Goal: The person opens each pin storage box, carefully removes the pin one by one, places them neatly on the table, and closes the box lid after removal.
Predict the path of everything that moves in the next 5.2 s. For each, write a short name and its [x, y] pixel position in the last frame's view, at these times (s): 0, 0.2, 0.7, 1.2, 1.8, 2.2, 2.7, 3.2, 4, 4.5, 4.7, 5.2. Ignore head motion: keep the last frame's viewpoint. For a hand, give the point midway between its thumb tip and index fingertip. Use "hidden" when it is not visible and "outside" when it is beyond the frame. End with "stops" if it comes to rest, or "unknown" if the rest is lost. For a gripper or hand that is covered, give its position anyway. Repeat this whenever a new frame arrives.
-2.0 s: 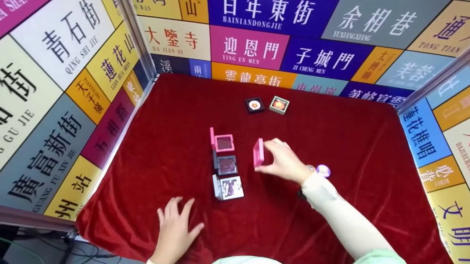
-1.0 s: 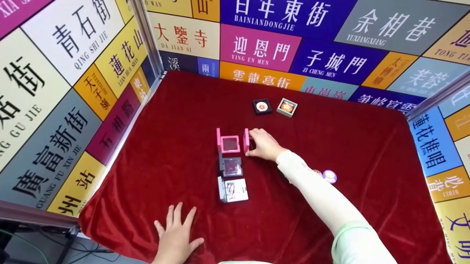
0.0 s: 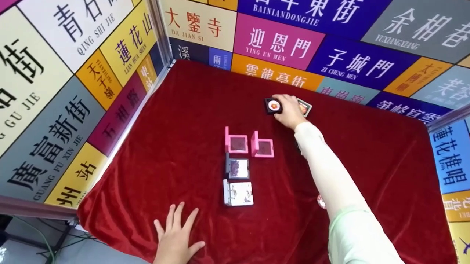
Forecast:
black pin box: [273, 106] [271, 106] [272, 104] [277, 134] [251, 208] [266, 204] [271, 198] [273, 195] [269, 197] [261, 202] [262, 205] [266, 206]
white pin with orange flower: [274, 106] [272, 106] [273, 104] [277, 134] [251, 207] [266, 204] [269, 198] [270, 196] [272, 197] [267, 203] [272, 205] [328, 170]
left hand: [206, 222] [206, 222] [206, 222] [206, 220] [250, 203] [266, 201] [285, 193] [285, 189] [267, 195] [265, 199] stops
right hand: [279, 103] [276, 101] [274, 100] [278, 128] [256, 201] [276, 184] [282, 179] [281, 179] [282, 180] [270, 200] [274, 201] [331, 167]

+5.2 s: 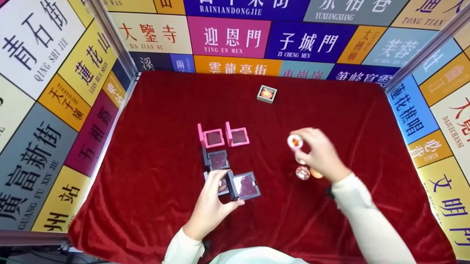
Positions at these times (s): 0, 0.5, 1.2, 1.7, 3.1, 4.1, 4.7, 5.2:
black pin box: [244, 186] [243, 186] [242, 184] [243, 163] [239, 152] [243, 152] stops
pale green pin box: [267, 94] [267, 94] [267, 94] [267, 94] [267, 94] [266, 95] [268, 114] [236, 178]
red-orange patterned pin: [267, 94] [267, 94] [267, 94] [267, 94] [267, 94] [266, 95] [269, 115] [237, 178]
left hand: [243, 182] [242, 184] [241, 181] [221, 184] [181, 212] [181, 212] [182, 211] [221, 187]
right hand: [298, 139] [300, 137] [265, 157] [248, 166] [248, 150] [273, 93] [276, 113] [245, 173]

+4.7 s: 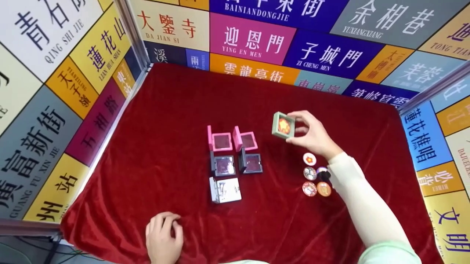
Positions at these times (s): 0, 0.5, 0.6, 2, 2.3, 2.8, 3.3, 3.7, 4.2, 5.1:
pale green pin box: [283, 125] [245, 190] [241, 197] [267, 187] [267, 188] [267, 186] [261, 190] stops
red-orange patterned pin: [284, 126] [246, 190] [241, 197] [263, 189] [264, 188] [269, 186] [264, 191] [265, 192] [341, 197] [324, 207]
left hand: [182, 216] [229, 198] [238, 197] [279, 178] [278, 179] [264, 183] [258, 186] [262, 189] [261, 189] [258, 184]
right hand: [291, 125] [254, 185] [251, 190] [271, 171] [274, 171] [278, 173] [276, 177] [265, 187] [342, 190] [326, 202]

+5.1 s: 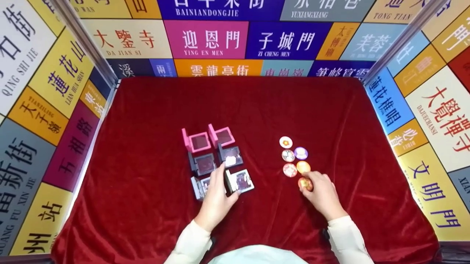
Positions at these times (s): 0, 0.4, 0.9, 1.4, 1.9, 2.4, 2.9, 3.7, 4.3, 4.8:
blue-grey pin box: [203, 187] [209, 199] [212, 210] [214, 220] [221, 215] [216, 204] [214, 198] [210, 194] [209, 191] [214, 193]
left hand: [237, 174] [225, 190] [208, 187] [210, 186] [225, 184] [228, 185] [229, 184] [227, 184] [225, 183] [203, 163]
right hand: [306, 178] [301, 187] [295, 197] [264, 191] [237, 185] [237, 187] [238, 185] [254, 182] stops

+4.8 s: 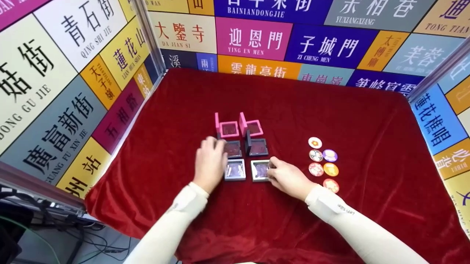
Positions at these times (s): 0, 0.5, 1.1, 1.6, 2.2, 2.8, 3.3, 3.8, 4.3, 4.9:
left hand: [231, 145] [235, 144] [243, 148] [244, 151] [245, 150] [244, 152] [244, 151] [236, 134] [227, 120] [238, 131]
right hand: [275, 174] [274, 174] [275, 175] [273, 174] [253, 152] [267, 153] stops

